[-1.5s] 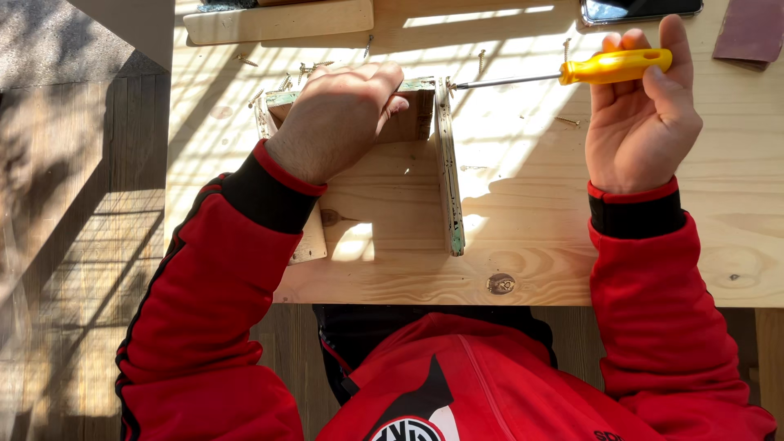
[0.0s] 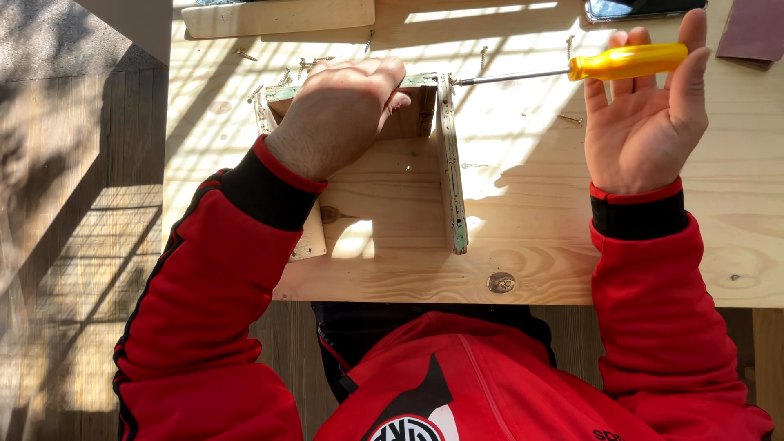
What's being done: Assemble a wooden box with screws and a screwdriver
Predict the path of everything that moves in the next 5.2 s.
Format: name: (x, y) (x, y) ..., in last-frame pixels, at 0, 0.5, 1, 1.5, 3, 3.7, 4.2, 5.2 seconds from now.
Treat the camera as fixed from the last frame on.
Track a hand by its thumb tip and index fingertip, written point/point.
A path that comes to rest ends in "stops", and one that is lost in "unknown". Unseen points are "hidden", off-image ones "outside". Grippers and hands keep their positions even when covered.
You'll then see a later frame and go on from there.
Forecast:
right hand: (708, 49)/(695, 14) (699, 48)/(695, 13) (713, 43)/(696, 6) (679, 44)/(686, 17) (641, 59)/(681, 20) (680, 51)/(703, 18) (672, 50)/(702, 19) (709, 53)/(710, 14)

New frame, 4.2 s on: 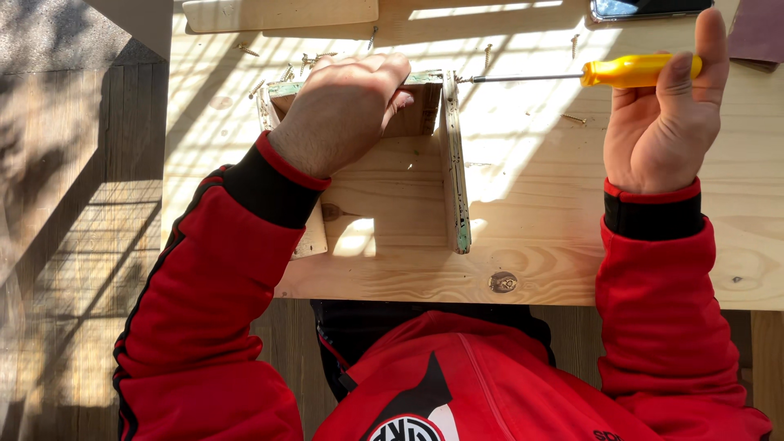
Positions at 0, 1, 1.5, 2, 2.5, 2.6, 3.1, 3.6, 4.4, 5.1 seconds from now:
yellow-handled screwdriver: (595, 75) (598, 68) (593, 72) (596, 72) (625, 81) (623, 82) (602, 82) (560, 167) (499, 166) (500, 170)
single square plywood panel: (454, 163) (454, 163) (454, 163) (454, 163) (454, 163) (454, 163) (454, 164) (449, 164) (444, 172) (439, 180)
brass screw: (464, 80) (464, 81) (464, 80) (465, 81) (497, 82) (496, 82) (474, 81) (474, 84) (476, 89) (470, 100)
left hand: (402, 95)/(388, 84) (399, 98)/(387, 84) (402, 96)/(388, 83) (401, 95)/(389, 81) (402, 95)/(388, 82) (402, 95)/(388, 84) (449, 146)/(476, 123) (445, 143)/(463, 135) (442, 145)/(465, 144) (444, 149)/(459, 151)
right hand: (681, 50)/(712, 19) (720, 53)/(720, 14) (709, 48)/(701, 12) (686, 49)/(704, 17) (698, 74)/(729, 42) (692, 77)/(720, 46) (669, 75)/(693, 49) (545, 88)/(538, 71) (495, 91)/(495, 93) (492, 106)/(492, 110)

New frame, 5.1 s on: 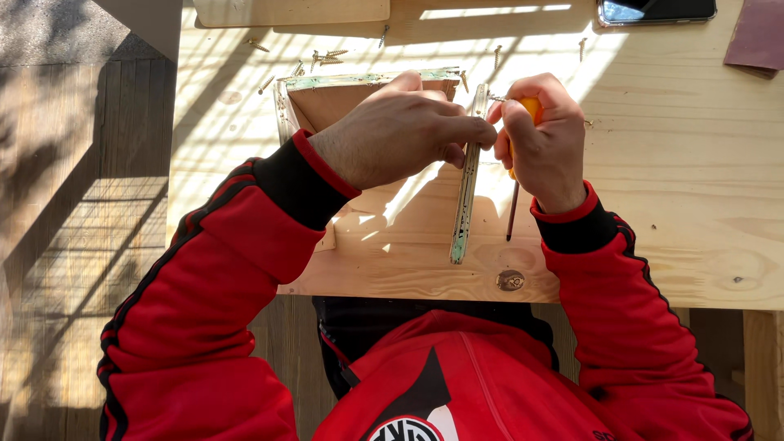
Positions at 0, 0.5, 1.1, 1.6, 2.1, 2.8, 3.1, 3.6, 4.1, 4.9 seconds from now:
yellow-handled screwdriver: (517, 169) (521, 177) (542, 167) (523, 145) (512, 209) (550, 213) (584, 210) (631, 195) (633, 185) (648, 181)
single square plywood panel: (469, 174) (468, 179) (475, 184) (481, 196) (462, 225) (483, 218) (493, 239) (563, 123) (607, 83) (681, 66)
L-shaped joined plywood panels: (318, 114) (318, 114) (318, 114) (318, 114) (318, 114) (339, 123) (343, 123) (381, 127) (424, 122) (337, 183)
brass screw: (496, 98) (495, 105) (496, 110) (494, 132) stops
left hand: (463, 147)/(479, 149) (457, 146)/(484, 158) (453, 150)/(474, 157) (464, 165)/(450, 154) (448, 196)/(426, 172) (293, 192)/(262, 129) (275, 170)/(264, 148) (277, 74)/(326, 64) (388, 187)/(399, 186) (490, 217)/(469, 109)
right hand: (512, 105)/(512, 109) (513, 98)/(503, 123) (514, 115)/(509, 127) (492, 145)/(476, 133) (498, 243)/(451, 185) (533, 240)/(496, 183) (558, 229)/(528, 200) (681, 133)/(641, 104) (722, 95)/(689, 94) (629, 151)/(676, 116)

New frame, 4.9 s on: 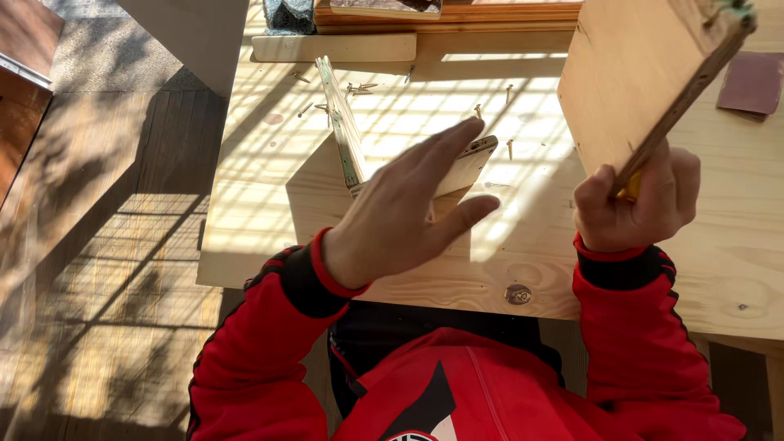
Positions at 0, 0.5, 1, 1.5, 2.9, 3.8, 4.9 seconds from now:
yellow-handled screwdriver: (631, 189) (580, 210) (548, 179) hidden (572, 207) (516, 188) (514, 168)
single square plywood panel: (637, 86) (505, 105) (401, 67) (343, 71) (462, 206) (430, 211) (434, 198)
L-shaped joined plywood panels: (374, 165) (374, 165) (374, 165) (398, 187) (373, 140) stops
left hand: (492, 205)/(476, 120) (466, 125)/(464, 126) (318, 42)/(307, 7) (250, 28)/outside (297, 235)/(291, 212) (325, 224)/(341, 204) (330, 221)/(343, 202)
right hand: (613, 163)/(650, 134) (577, 218)/(567, 177) (510, 168)/(530, 133) (459, 172)/(480, 146) (523, 215)/(528, 194) (480, 186)/(475, 174) (475, 194)/(476, 151)

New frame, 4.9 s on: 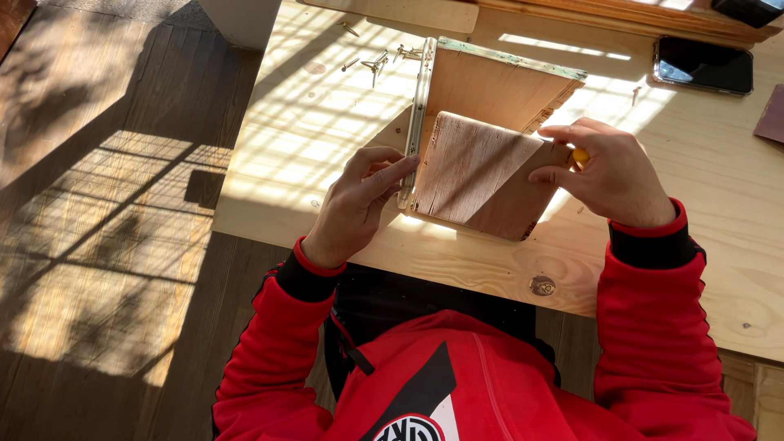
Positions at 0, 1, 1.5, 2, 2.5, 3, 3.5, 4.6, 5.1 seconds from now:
yellow-handled screwdriver: (579, 157) (612, 187) (629, 203) (616, 179) (564, 145) (547, 127) (541, 109) (519, 119) (519, 122)
single square plywood panel: (486, 175) (528, 225) (535, 176) (518, 179) (488, 153) (481, 147) (472, 120) (464, 129) (465, 131)
L-shaped joined plywood panels: (456, 96) (450, 108) (463, 122) (419, 111) (373, 148) (361, 153) (341, 164) (346, 167) (346, 169)
left hand: (387, 180)/(414, 160) (398, 192)/(420, 177) (457, 221)/(469, 214) (453, 199)/(454, 211) (469, 221)/(462, 217) (465, 217)/(472, 176) (472, 195)/(475, 149) (476, 193)/(476, 159) (474, 195)/(477, 159)
right hand: (533, 178)/(541, 134) (613, 209)/(592, 205) (599, 153)/(582, 141) (580, 134)/(561, 131) (520, 107)/(498, 109) (497, 98)/(481, 102) (491, 76)/(472, 75) (444, 67)/(461, 74) (446, 67)/(463, 76)

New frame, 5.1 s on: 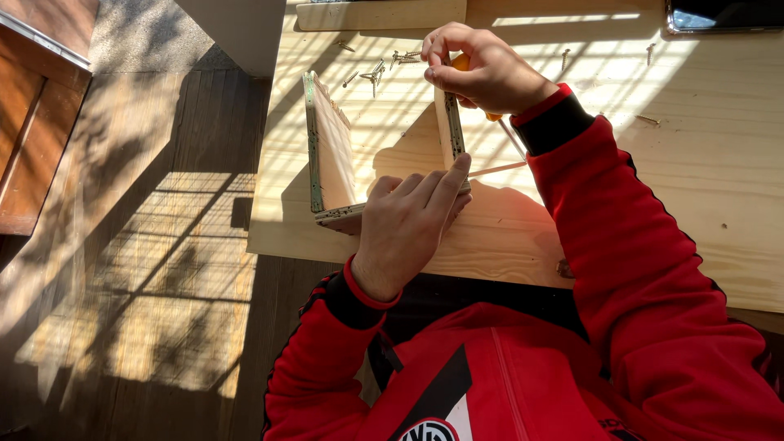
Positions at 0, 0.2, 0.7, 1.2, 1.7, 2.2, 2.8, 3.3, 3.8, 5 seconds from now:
yellow-handled screwdriver: (492, 114) (492, 113) (491, 115) (601, 57) (679, 125) (671, 126) stops
single square plywood panel: (451, 129) (450, 129) (448, 126) (449, 109) (451, 105) (450, 108) (442, 115) (440, 116) (442, 115) (415, 159)
L-shaped joined plywood panels: (341, 184) (340, 183) (338, 181) (341, 179) (343, 176) (342, 179) (364, 202) (370, 207) (391, 220) (488, 239)
left hand: (468, 189)/(464, 155) (467, 188)/(469, 155) (467, 189)/(465, 156) (468, 189)/(466, 155) (468, 188)/(469, 155) (468, 187)/(468, 154) (492, 185)/(494, 150) (282, 99)/(259, 67) (287, 131)/(333, 148) (429, 168)/(405, 87)
right hand: (425, 70)/(443, 75) (425, 70)/(441, 75) (423, 71)/(437, 77) (575, 45)/(580, 43) (600, 103)/(609, 113) (577, 114)/(581, 120) (501, 137)/(484, 126) (500, 141)/(482, 133) (512, 128)/(495, 123) (509, 112)/(497, 104)

